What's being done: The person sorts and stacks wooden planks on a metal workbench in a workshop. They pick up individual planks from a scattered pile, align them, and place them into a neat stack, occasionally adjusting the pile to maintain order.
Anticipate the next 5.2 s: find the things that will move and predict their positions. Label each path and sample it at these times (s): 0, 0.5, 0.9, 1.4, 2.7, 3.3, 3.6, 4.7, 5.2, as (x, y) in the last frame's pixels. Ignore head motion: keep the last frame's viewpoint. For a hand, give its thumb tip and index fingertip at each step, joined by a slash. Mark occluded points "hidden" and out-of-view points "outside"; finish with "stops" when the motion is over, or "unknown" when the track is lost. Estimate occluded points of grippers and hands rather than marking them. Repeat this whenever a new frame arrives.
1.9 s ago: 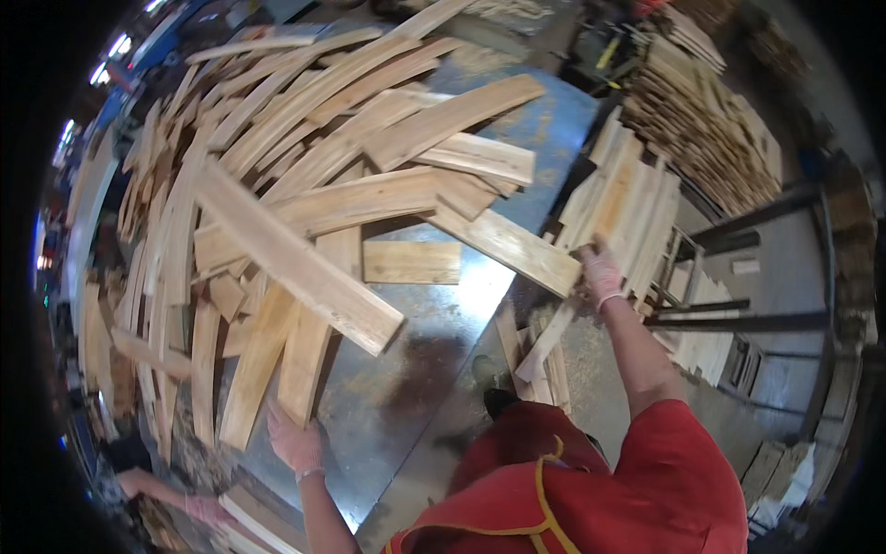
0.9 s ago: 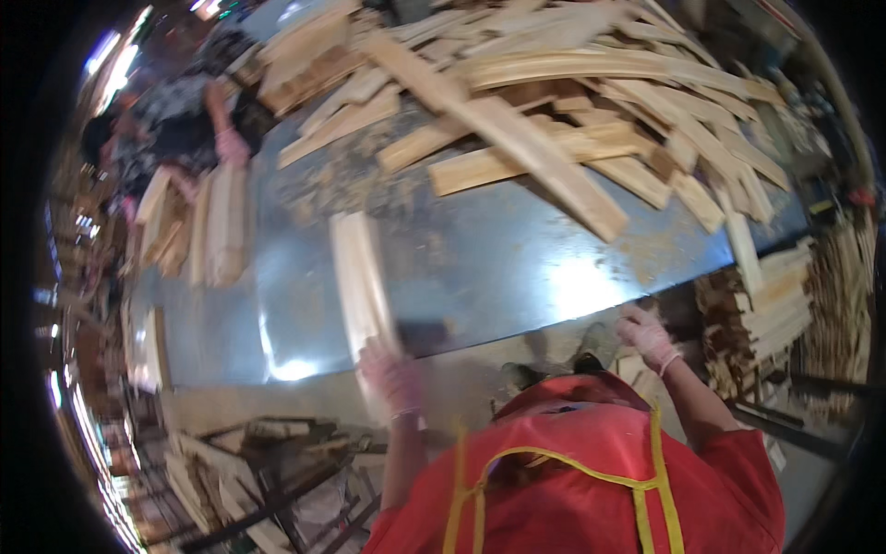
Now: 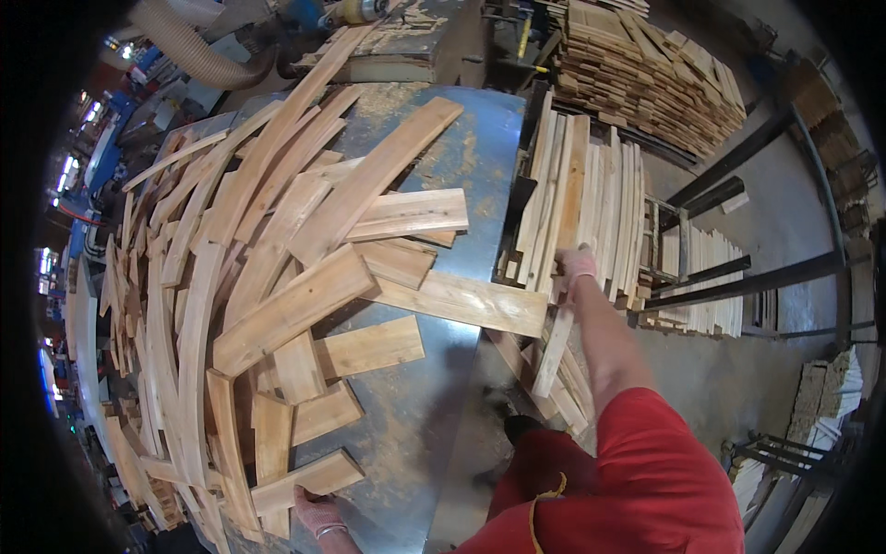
yellowish wooden plank: (570, 187) (401, 223) (243, 429) hidden hidden hidden hidden hidden hidden
pale wooden plank: (293, 488) (324, 470) (366, 499) (386, 526) hidden hidden hidden hidden hidden
light wooden plank: (293, 310) (293, 310) (293, 310) (305, 528) hidden hidden hidden hidden hidden
golden wooden plank: (273, 457) (273, 457) (273, 457) (273, 457) (297, 511) outside hidden hidden hidden
long plank with cracked end: hidden hidden (190, 486) (190, 486) (190, 486) (190, 486) (190, 486) (190, 486) (205, 510)
left hand: (292, 486)/(300, 481) (313, 489)/(304, 482) (353, 549)/(349, 538) outside outside outside outside outside outside
right hand: (553, 247)/(563, 247) (505, 334)/(500, 303) (238, 473)/(231, 452) outside (320, 520)/(284, 503) outside outside outside (244, 514)/(246, 509)

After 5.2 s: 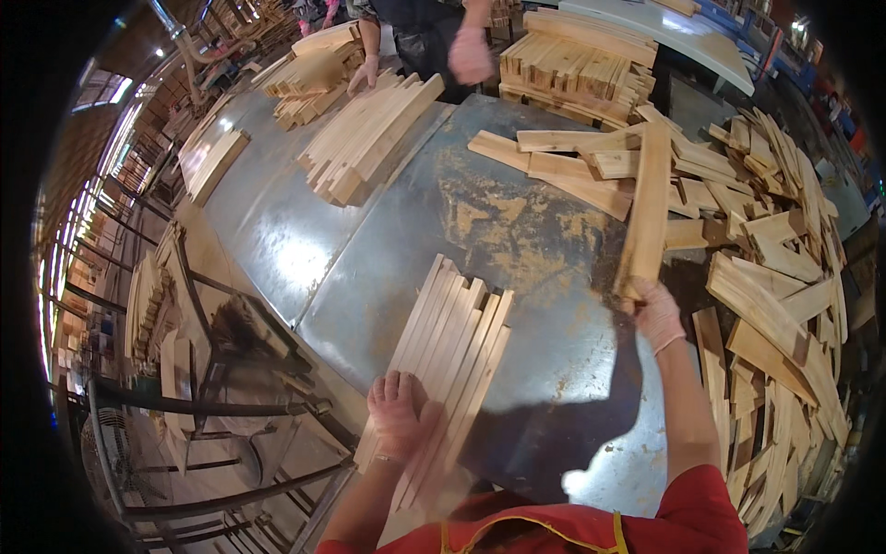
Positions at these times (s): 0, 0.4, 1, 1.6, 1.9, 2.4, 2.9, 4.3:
stack of aligned wooden planks: (440, 371) (444, 381) (444, 381) (444, 381) (444, 381) (444, 381) (443, 378) (422, 432)
long plank with cracked end: (647, 208) (577, 310) (635, 535) (747, 545) (762, 527) (744, 507) (755, 539) hidden
light wooden plank: hidden hidden hidden (771, 394) (745, 404) (646, 436) hidden hidden
tan wooden plank: hidden hidden hidden hidden hidden (801, 496) (801, 496) outside
left hand: (433, 405)/(408, 376) (459, 398)/(446, 372) (588, 482)/(614, 470) (729, 401)/(752, 359) (689, 434)/(712, 385) (572, 496)/(595, 463) (463, 417)/(456, 387) (532, 486)/(523, 474)
right hand: (637, 279)/(633, 276) (579, 411)/(553, 386) (660, 552)/(714, 527) outside outside (675, 546)/(694, 528) outside/(699, 546) (733, 546)/(743, 536)

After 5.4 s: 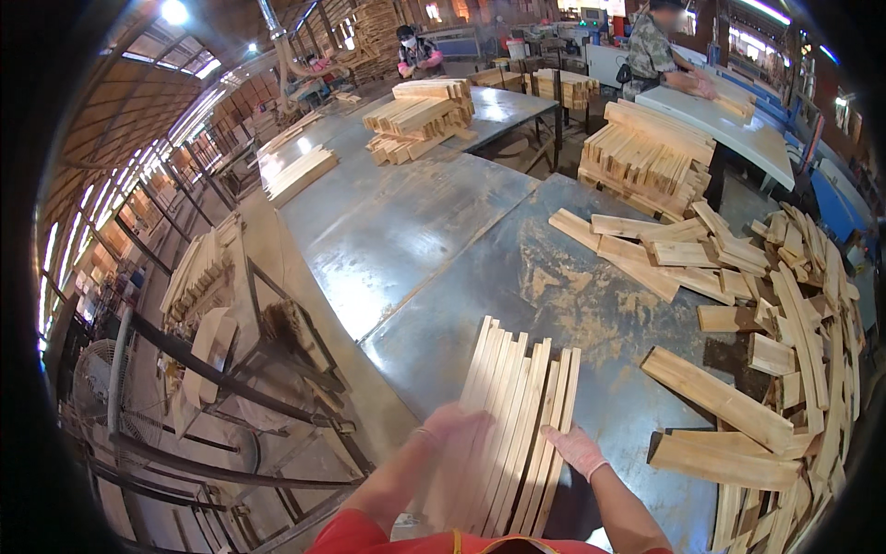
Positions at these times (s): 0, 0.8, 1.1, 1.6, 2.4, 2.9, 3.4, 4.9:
stack of aligned wooden planks: (505, 429) (525, 286) (473, 364) (464, 344) (447, 351) stops
pair of tan wooden planks: (720, 460) (720, 460) (720, 460) (720, 460) (654, 479) (544, 463) (552, 476) hidden
tan wooden plank: (716, 397) (716, 397) (716, 397) (716, 397) (716, 397) (716, 397) (716, 397) (508, 385)
left hand: (473, 414)/(467, 412) (458, 293)/(467, 253) (413, 365)/(427, 345) (413, 342)/(418, 342) (563, 473)/(587, 439) (506, 473)/(520, 484) (466, 461)/(474, 455) (448, 435)/(445, 410)
right hand: (542, 431)/(562, 421) (568, 363)/(605, 334) (483, 439)/(503, 416) (437, 393)/(479, 397) (598, 494)/(589, 480) (567, 471)/(551, 456) (545, 490)/(549, 463) (527, 377)/(525, 370)

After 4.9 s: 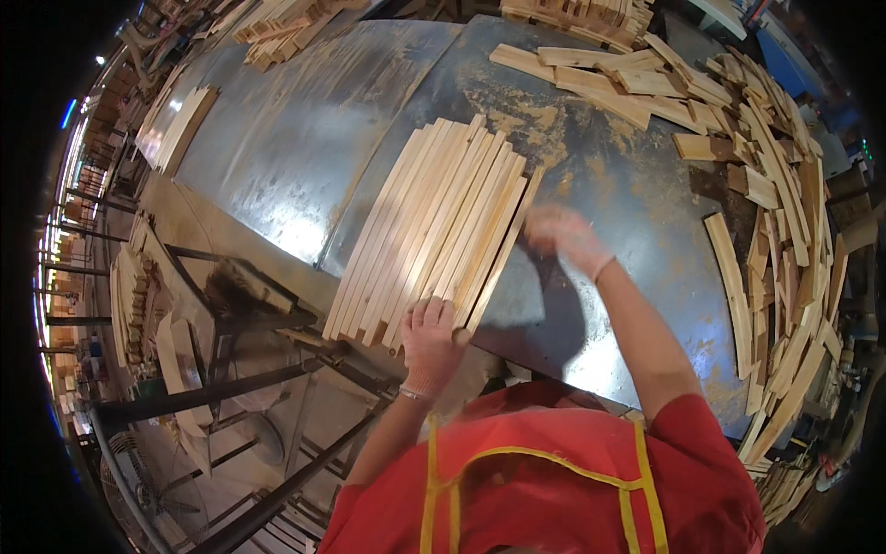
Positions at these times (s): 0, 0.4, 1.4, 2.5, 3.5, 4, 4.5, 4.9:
stack of aligned wooden planks: (426, 233) (428, 235) (423, 235) (446, 238) stops
pair of pale wooden planks: hidden hidden hidden (807, 329) (615, 312) (483, 242) (522, 264) hidden
rough yellowish wooden planks: hidden hidden hidden hidden (811, 254) (797, 299) (746, 313) (653, 328)
left hand: (464, 329)/(450, 303) (463, 308)/(449, 298) (414, 303)/(396, 279) (606, 352)/(622, 310) (545, 372)/(546, 345) (447, 321)/(433, 281) (573, 323)/(563, 279) (588, 354)/(595, 338)
right hand: (530, 236)/(521, 227) (546, 159)/(535, 159) (443, 284)/(461, 270) (777, 370)/(801, 359) (604, 362)/(592, 346) (788, 299)/(776, 294) (711, 309)/(711, 292) (585, 395)/(574, 369)

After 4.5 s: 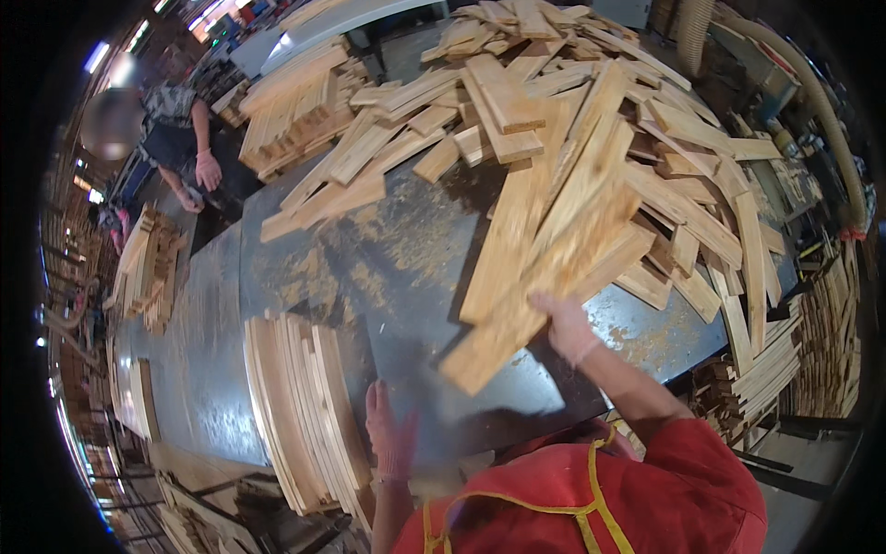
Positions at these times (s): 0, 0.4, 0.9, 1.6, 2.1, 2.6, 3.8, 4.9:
stack of aligned wooden planks: (305, 409) (305, 409) (305, 422) (308, 409) (309, 411) (309, 411) (309, 411) (350, 402)
knotted wooden plank: (588, 281) (588, 281) (588, 281) (588, 281) (588, 281) (588, 281) (472, 372) hidden
rough yellowish wooden planks: (540, 291) (427, 397) (370, 418) hidden hidden hidden hidden hidden
long light wooden plank: hidden (553, 174) (553, 174) (543, 159) (430, 293) (378, 393) (350, 385) hidden
light wooden plank: hidden hidden (662, 164) (662, 164) (662, 164) (662, 164) (615, 323) hidden
left hand: (414, 410)/(382, 385) (429, 432)/(443, 407) (389, 459)/(357, 437) (374, 451)/(349, 437) (409, 438)/(372, 413) (400, 442)/(385, 422) (428, 465)/(400, 431) (403, 460)/(365, 443)
right hand: (529, 301)/(529, 278) (461, 459)/(448, 439) (391, 414)/(393, 398) (549, 188)/(588, 172) (462, 338)/(461, 317) (538, 348)/(544, 323) (636, 300)/(626, 285) (398, 335)/(404, 309)

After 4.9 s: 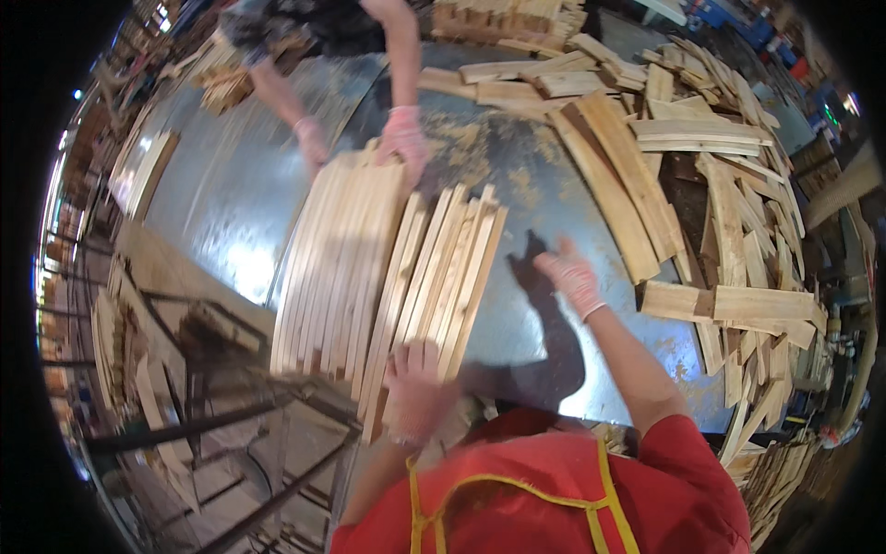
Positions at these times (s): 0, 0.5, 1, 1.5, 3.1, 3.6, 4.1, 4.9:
stack of aligned wooden planks: (436, 291) (434, 292) (444, 304) (412, 279) (341, 231) (341, 231) (340, 257) (338, 271)
golden wooden plank: (630, 173) (609, 195) (488, 307) hidden hidden hidden hidden hidden
long tan wooden plank: (605, 201) (605, 201) (605, 201) (605, 201) (523, 175) (507, 231) hidden hidden
pale wooden plank: hidden hidden hidden hidden (660, 142) (545, 255) (380, 268) hidden
pair of long wooden planks: hidden hidden hidden hidden hidden (658, 184) (658, 184) (605, 243)
left hand: (457, 381)/(432, 343) (443, 382)/(428, 347) (403, 335)/(388, 322) (371, 313)/(364, 311) (464, 284)/(460, 254) (443, 347)/(459, 321) (379, 352)/(356, 323) (414, 342)/(383, 300)
right hand: (544, 258)/(554, 239) (629, 222)/(637, 201) (467, 361)/(483, 336) (413, 333)/(418, 340) (660, 135)/(662, 137) (521, 281)/(528, 278) (382, 324)/(377, 327) (603, 239)/(596, 232)

